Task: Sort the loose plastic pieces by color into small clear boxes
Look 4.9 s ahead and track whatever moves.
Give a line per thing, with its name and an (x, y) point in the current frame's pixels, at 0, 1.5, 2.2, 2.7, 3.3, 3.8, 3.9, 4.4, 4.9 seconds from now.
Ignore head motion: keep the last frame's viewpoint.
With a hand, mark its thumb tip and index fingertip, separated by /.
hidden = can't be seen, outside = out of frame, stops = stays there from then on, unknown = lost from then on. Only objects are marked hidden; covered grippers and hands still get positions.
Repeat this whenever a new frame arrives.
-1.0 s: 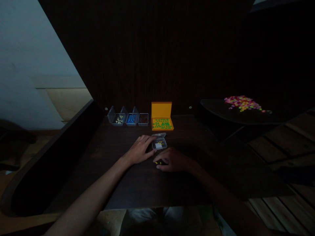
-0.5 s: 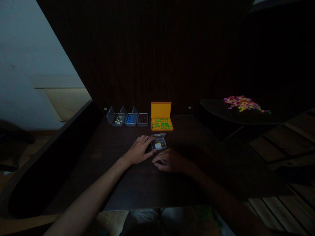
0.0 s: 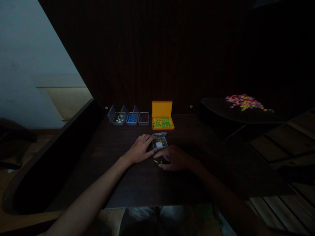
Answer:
right hand: (160, 166)/(154, 160) (161, 160)/(158, 157) (161, 159)/(157, 155) (163, 166)/(161, 163) (163, 163)/(163, 161) (164, 162)/(163, 161) (163, 161)/(162, 161) (164, 162)/(162, 163) (163, 161)/(162, 160)

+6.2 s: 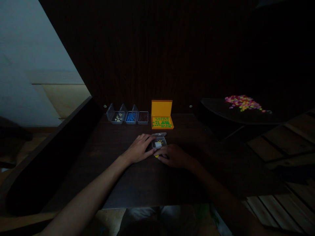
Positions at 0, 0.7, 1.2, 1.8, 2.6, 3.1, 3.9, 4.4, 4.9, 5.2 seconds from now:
bunch of small yellow plastic pieces: (157, 156) (158, 157) (159, 156) (159, 156) (161, 148) stops
left hand: (156, 150)/(157, 139) (155, 150)/(157, 139) (156, 150)/(157, 139) (156, 150)/(157, 139) (158, 153)/(160, 142) (162, 155)/(162, 139) stops
right hand: (159, 159)/(154, 157) (161, 159)/(158, 157) (161, 159)/(159, 157) (162, 159)/(160, 157) (164, 151)/(162, 148) (164, 150)/(163, 147) (164, 149)/(163, 148) (166, 148)/(165, 148) (166, 147)/(166, 147) (166, 147)/(161, 146)

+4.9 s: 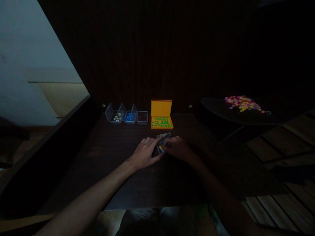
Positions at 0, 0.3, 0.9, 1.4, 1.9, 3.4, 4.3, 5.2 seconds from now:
small clear hinged box with white label: (162, 143) (163, 143) (163, 144) (161, 143) (161, 143) (161, 143) (161, 143) (156, 140)
bunch of small yellow plastic pieces: (160, 147) (161, 147) (161, 147) (159, 145) (159, 146) (159, 146) (159, 146) (154, 141)
left hand: (162, 155)/(162, 140) (162, 155)/(162, 139) (161, 155)/(161, 139) (158, 153)/(159, 138) (158, 153)/(159, 138) (158, 153)/(159, 139) (158, 153)/(160, 138) (151, 148)/(152, 141)
right hand: (166, 147)/(165, 147) (166, 147)/(161, 147) (168, 146)/(161, 143) (168, 145)/(162, 142) (169, 146)/(163, 145) (169, 145)/(164, 145) (169, 144)/(166, 145) (169, 145)/(165, 136)

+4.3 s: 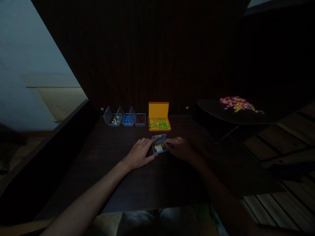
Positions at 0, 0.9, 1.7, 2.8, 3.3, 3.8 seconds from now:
small clear hinged box with white label: (159, 145) (154, 142) (151, 143) (98, 124) (101, 120) (101, 119)
bunch of small yellow plastic pieces: (157, 147) (152, 143) (148, 144) hidden hidden hidden
left hand: (156, 154)/(158, 140) (149, 150)/(150, 143) (148, 150)/(145, 132) (103, 126)/(93, 123) (105, 122)/(96, 118) (106, 123)/(96, 118)
right hand: (166, 145)/(164, 146) (167, 146)/(163, 138) (167, 144)/(162, 140) (166, 146)/(161, 143) stops

